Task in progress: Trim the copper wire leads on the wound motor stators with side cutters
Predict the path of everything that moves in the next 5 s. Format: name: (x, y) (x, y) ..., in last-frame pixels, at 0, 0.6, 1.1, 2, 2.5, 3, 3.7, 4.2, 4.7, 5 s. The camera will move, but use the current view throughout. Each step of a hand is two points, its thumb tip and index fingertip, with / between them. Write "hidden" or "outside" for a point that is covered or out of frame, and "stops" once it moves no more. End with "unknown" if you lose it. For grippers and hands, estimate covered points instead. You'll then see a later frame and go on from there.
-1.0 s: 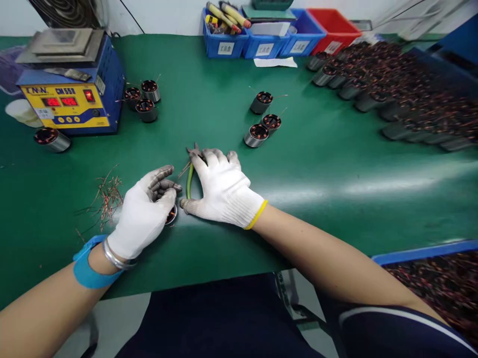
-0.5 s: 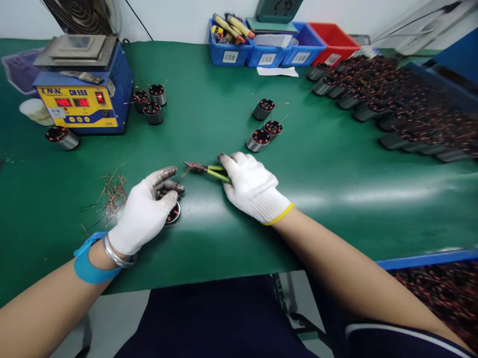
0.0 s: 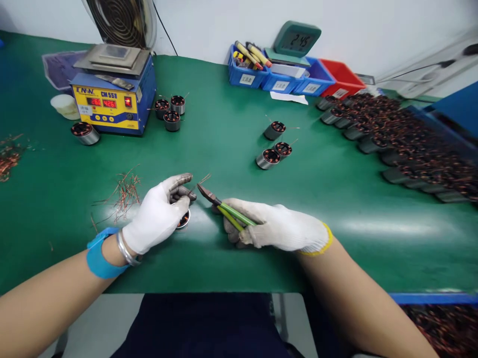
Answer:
green-handled side cutters: (224, 208) (214, 207) (217, 190) (230, 178) (234, 182) (235, 195) (175, 241) (215, 193) (213, 191) (210, 189)
copper-wound motor stator: (181, 216) (182, 215) (189, 219) (212, 202) (212, 195) (189, 213) stops
left hand: (193, 198)/(191, 177) (194, 197)/(193, 176) (190, 224)/(194, 208) (184, 189)/(171, 208) (162, 170)/(158, 180) (200, 192)/(197, 208) (185, 185)/(184, 171) (193, 197)/(190, 173) (192, 198)/(194, 172) (190, 199)/(195, 170)
right hand: (240, 245)/(219, 220) (225, 231)/(214, 216) (207, 211)/(207, 198) (210, 208)/(214, 186) (209, 193)/(216, 184) (213, 219)/(216, 200) (191, 253)/(181, 224) (233, 202)/(220, 182) (229, 193)/(224, 185) (224, 189)/(212, 172)

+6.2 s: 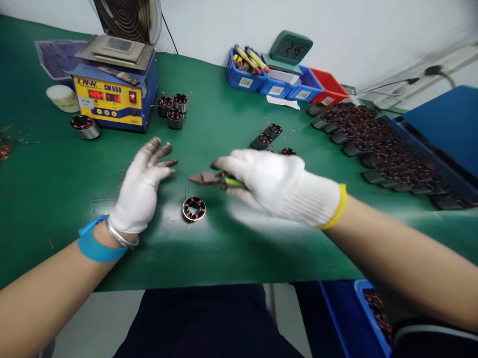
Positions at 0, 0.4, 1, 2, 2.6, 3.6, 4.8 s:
green-handled side cutters: (220, 180) (218, 235) (285, 201) (256, 195) (250, 174) stops
copper-wound motor stator: (194, 209) (214, 215) hidden hidden hidden hidden hidden
copper-wound motor stator: (85, 126) (85, 126) hidden (81, 120) (199, 205) stops
left hand: (174, 170)/(164, 137) (146, 150)/(131, 121) unknown
right hand: (224, 188)/(216, 172) (228, 228)/(220, 215) (279, 206)/(282, 186) (249, 195)/(251, 178) (243, 213)/(243, 197) (211, 203)/(216, 209) (221, 206)/(218, 193)

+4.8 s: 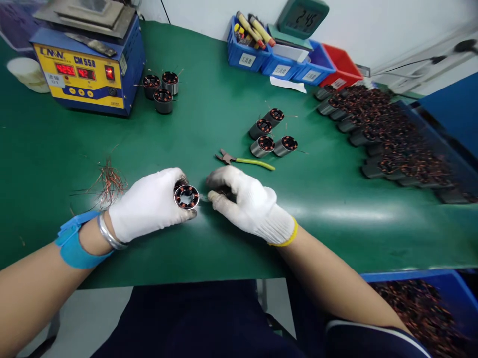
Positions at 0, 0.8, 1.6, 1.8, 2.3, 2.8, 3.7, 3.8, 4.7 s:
copper-wound motor stator: (187, 196) (190, 202) (191, 206) (194, 209) (192, 211) (199, 201) (195, 215) (193, 213) (192, 205)
left hand: (193, 209)/(182, 186) (194, 203)/(200, 198) (195, 207)/(198, 202) (197, 207)/(199, 205) (191, 224)/(201, 199) (200, 205)/(199, 189) (190, 213)/(173, 228) unknown
right hand: (210, 200)/(208, 185) (221, 206)/(223, 209) (206, 201)/(214, 211) (217, 199)/(207, 207) (198, 212)/(204, 218) (214, 211)/(214, 218) (215, 213)/(216, 221) (213, 220)/(215, 227) (208, 207)/(209, 191)

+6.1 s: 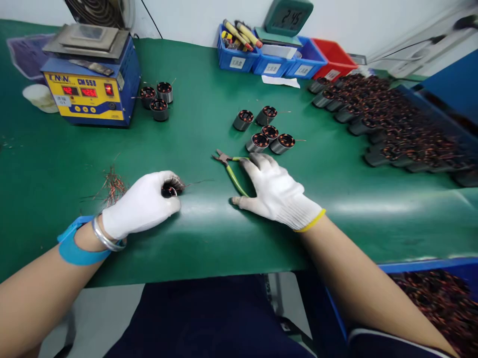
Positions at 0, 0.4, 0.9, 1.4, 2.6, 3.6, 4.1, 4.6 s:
green-handled side cutters: (233, 167) (244, 179) (230, 215) (211, 218) (220, 178) (235, 174) (234, 174) (223, 186)
copper-wound motor stator: (171, 190) (171, 187) (172, 185) (172, 187) (198, 194) (211, 183) (211, 177) (201, 187)
left hand: (179, 196)/(184, 190) (181, 186)/(178, 194) (185, 185)/(183, 190) (184, 187)/(184, 190) (190, 205)/(181, 199) (170, 184)/(166, 198) (182, 190)/(171, 195) (188, 186)/(173, 195)
right hand: (232, 201)/(243, 159) (259, 195)/(254, 175) (234, 233)/(216, 203) (198, 236)/(193, 218) (197, 202)/(203, 183) (209, 186)/(215, 174) (209, 179)/(215, 169) (197, 191)/(205, 179)

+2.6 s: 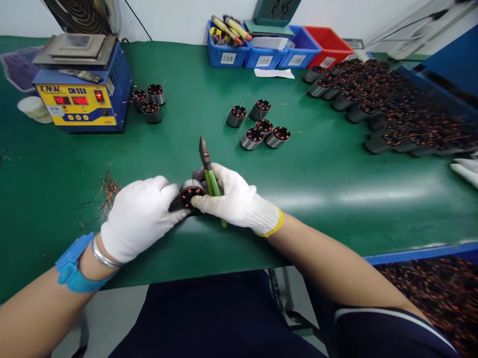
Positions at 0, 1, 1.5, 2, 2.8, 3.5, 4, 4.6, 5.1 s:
green-handled side cutters: (211, 177) (224, 172) (223, 172) (214, 184) (212, 185) (180, 241) (220, 192) (205, 190) (200, 187)
copper-wound motor stator: (192, 194) (203, 182) (203, 177) (194, 187) (194, 187) (177, 205) stops
left hand: (185, 206)/(177, 200) (161, 187)/(158, 201) (174, 191)/(163, 197) (181, 187)/(167, 197) unknown
right hand: (190, 202)/(197, 183) (201, 185)/(207, 173) (200, 179)/(208, 168) (190, 192)/(198, 179) (190, 188)/(198, 179) (191, 249)/(172, 228) (229, 200)/(213, 178) (216, 198)/(208, 181) (212, 192)/(205, 180)

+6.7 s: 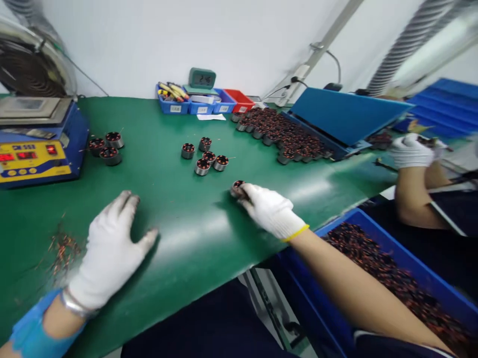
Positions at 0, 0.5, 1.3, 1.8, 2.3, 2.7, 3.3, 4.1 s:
green-handled side cutters: (240, 198) (233, 171) (208, 185) (211, 183) (206, 190) (206, 193) (206, 190) (204, 203)
copper-wound motor stator: (238, 189) (283, 168) (283, 168) (283, 168) hidden hidden hidden hidden
small pile of copper wire clippings: (63, 249) (63, 249) (63, 249) (63, 249) (49, 264) outside outside outside
left hand: (157, 228)/(141, 197) (238, 213)/(212, 184) (191, 188)/(168, 171) (194, 181)/(168, 166) (142, 236)/(103, 214) (104, 242)/(65, 220) (31, 220)/outside outside
right hand: (242, 198)/(240, 190) (228, 175)/(225, 161) (214, 183)/(206, 177) (213, 186)/(206, 174) (209, 193)/(201, 185) (206, 195)/(200, 189) (205, 195)/(200, 188) (197, 207)/(196, 200)

